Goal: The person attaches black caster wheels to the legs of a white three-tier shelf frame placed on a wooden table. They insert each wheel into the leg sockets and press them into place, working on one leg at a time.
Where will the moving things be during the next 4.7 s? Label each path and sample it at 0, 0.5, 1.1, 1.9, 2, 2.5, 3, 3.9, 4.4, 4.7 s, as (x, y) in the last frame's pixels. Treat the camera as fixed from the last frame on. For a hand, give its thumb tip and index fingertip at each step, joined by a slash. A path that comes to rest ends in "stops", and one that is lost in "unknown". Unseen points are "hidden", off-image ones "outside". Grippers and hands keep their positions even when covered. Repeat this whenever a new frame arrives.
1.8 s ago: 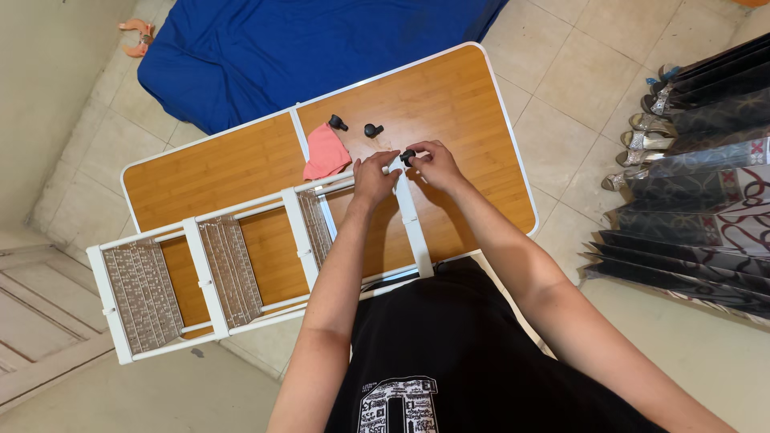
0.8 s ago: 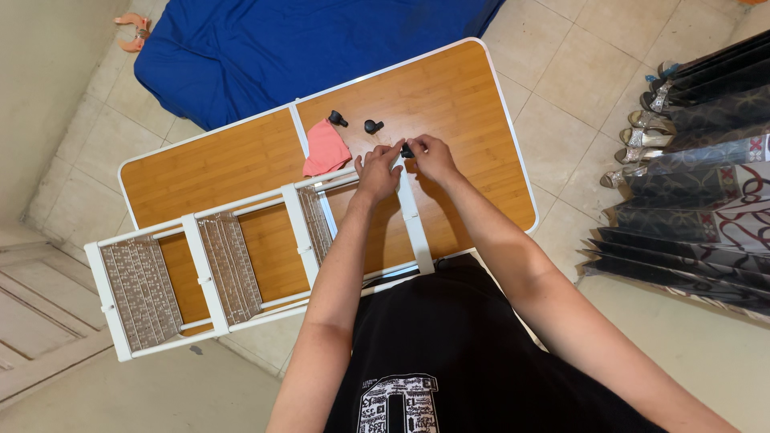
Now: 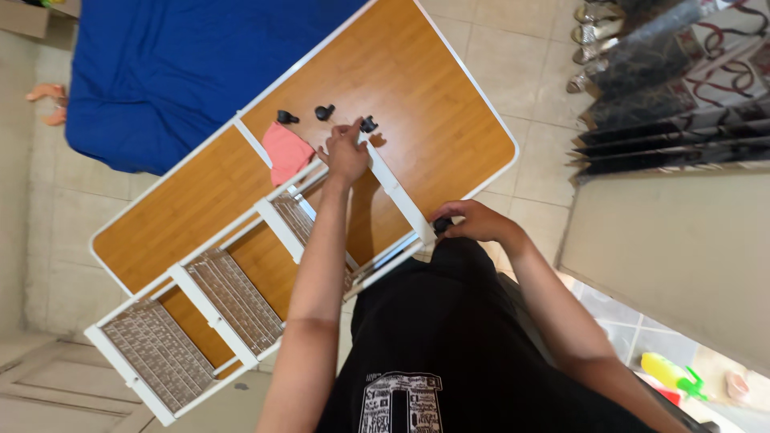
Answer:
white tiered shelf frame: (262, 274) (265, 257) (276, 271) (279, 274) (281, 273) (286, 281) (286, 273) stops
black caster wheel: (368, 124) (368, 124) (368, 124) (368, 124) (368, 124) (395, 120) (395, 126) (394, 120) (396, 127) (398, 128)
black caster wheel: (442, 225) (450, 218) (453, 220) (458, 231) (458, 231) hidden hidden hidden hidden hidden
left hand: (365, 147)/(361, 121) (432, 224)/(419, 183) (442, 238)/(427, 193) (387, 159)/(367, 130) (391, 151)/(371, 122) (400, 148)/(386, 119) (398, 146)/(386, 120) (401, 147)/(385, 119) (401, 149)/(389, 123) (401, 150)/(390, 124)
right hand: (446, 237)/(430, 221) (448, 230)/(440, 213) (451, 226)/(452, 218) (408, 131)/(398, 113) (405, 128)/(392, 110) (406, 122)/(402, 112) (398, 123)/(395, 120) (397, 119)/(394, 108) (402, 130)/(395, 120) (402, 126)/(400, 117)

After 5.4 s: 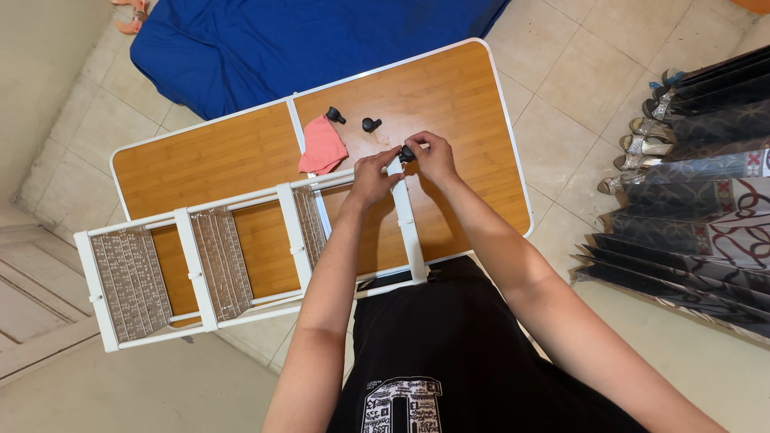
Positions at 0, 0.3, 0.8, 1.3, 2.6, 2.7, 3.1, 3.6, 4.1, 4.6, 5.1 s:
right hand: (409, 142)/(409, 142) (410, 160)/(408, 164) (401, 137)/(407, 140) (410, 159)/(410, 159) (409, 148)/(413, 146) (409, 146)/(412, 146) (409, 150)/(410, 146) (414, 164)/(418, 157) (410, 157)/(416, 150) (409, 166)/(410, 148) (405, 147)/(410, 166)

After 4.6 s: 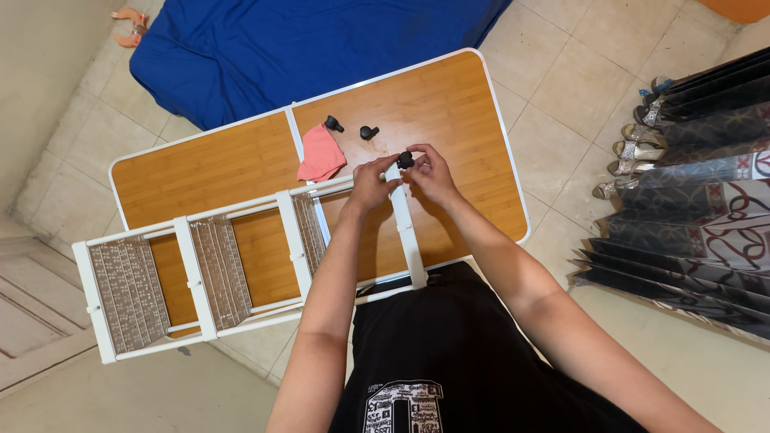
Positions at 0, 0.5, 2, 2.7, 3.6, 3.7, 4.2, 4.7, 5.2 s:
white tiered shelf frame: (251, 261) (251, 259) (243, 222) (296, 250) (305, 256) (301, 247) (304, 235) (314, 238) (292, 233)
black caster wheel: (405, 160) (403, 162) (432, 130) (471, 133) (509, 203) (507, 214) (512, 231) (505, 245) hidden
left hand: (400, 183)/(397, 155) (400, 183)/(397, 156) (306, 224)/(289, 219) (354, 248)/(352, 244) (377, 266)/(376, 261) (371, 257)/(368, 250) (386, 221)/(381, 209) (360, 217)/(345, 190) (354, 227)/(344, 194)
right hand: (409, 168)/(409, 150) (404, 149)/(409, 169) (426, 193)/(426, 158) (463, 105)/(436, 114) (450, 140)/(456, 132) (455, 154)/(462, 133) (473, 176)/(481, 146) (474, 216)/(484, 163) (451, 224)/(468, 193)

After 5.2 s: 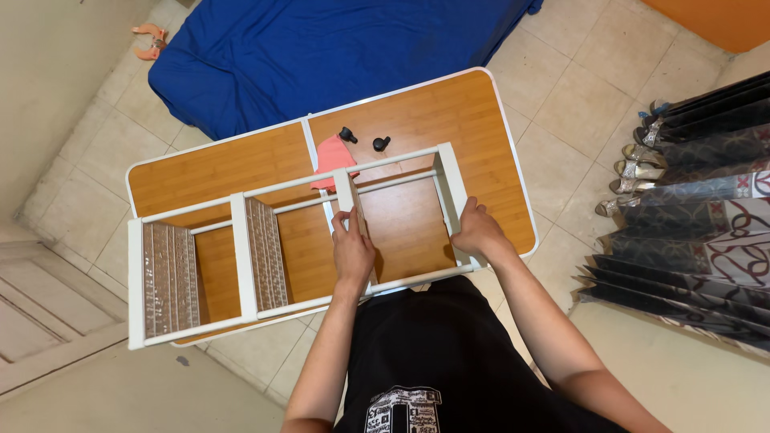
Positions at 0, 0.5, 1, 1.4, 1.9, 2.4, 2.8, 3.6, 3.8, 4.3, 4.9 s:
white tiered shelf frame: (301, 244) (292, 245) (290, 250) (276, 275) (265, 271) (264, 263) (251, 241) (262, 236) (254, 239) (259, 248) (250, 248)
black caster wheel: (380, 143) (380, 143) (380, 143) (357, 160) (353, 156) (354, 148) (401, 197) (445, 245) (439, 257) (433, 259) (428, 249)
left hand: (362, 240)/(354, 208) (361, 240)/(354, 209) (370, 239)/(356, 208) (361, 209)/(352, 180) (352, 198)/(340, 167) (345, 189)/(340, 161) (375, 216)/(375, 187) (418, 275)/(417, 232) (413, 271)/(413, 235) (410, 271)/(409, 237) (410, 263)/(409, 227)
right hand: (457, 239)/(474, 209) (454, 243)/(466, 214) (433, 190)/(446, 158) (365, 173)/(360, 163) (355, 178)/(355, 174) (362, 160)/(369, 148) (406, 207)/(411, 189) (443, 251)/(442, 232) (440, 262)/(435, 246) (432, 263)/(429, 246) (426, 254)/(422, 234)

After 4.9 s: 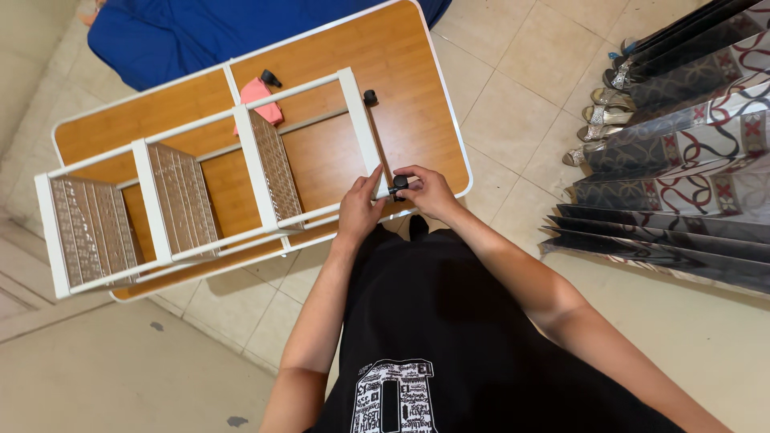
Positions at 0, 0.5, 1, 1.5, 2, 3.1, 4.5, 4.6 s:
left hand: (384, 201)/(381, 163) (392, 196)/(393, 160) (391, 192)/(400, 159) (401, 194)/(369, 142) (405, 196)/(372, 144) (412, 204)/(373, 150) (414, 202)/(374, 150) (418, 203)/(373, 150)
right hand: (400, 192)/(396, 172) (404, 187)/(404, 168) (403, 175)/(403, 183) (405, 176)/(404, 185) (411, 191)/(405, 177) (410, 198)/(412, 190) (406, 199)/(403, 190) (408, 191)/(404, 190)

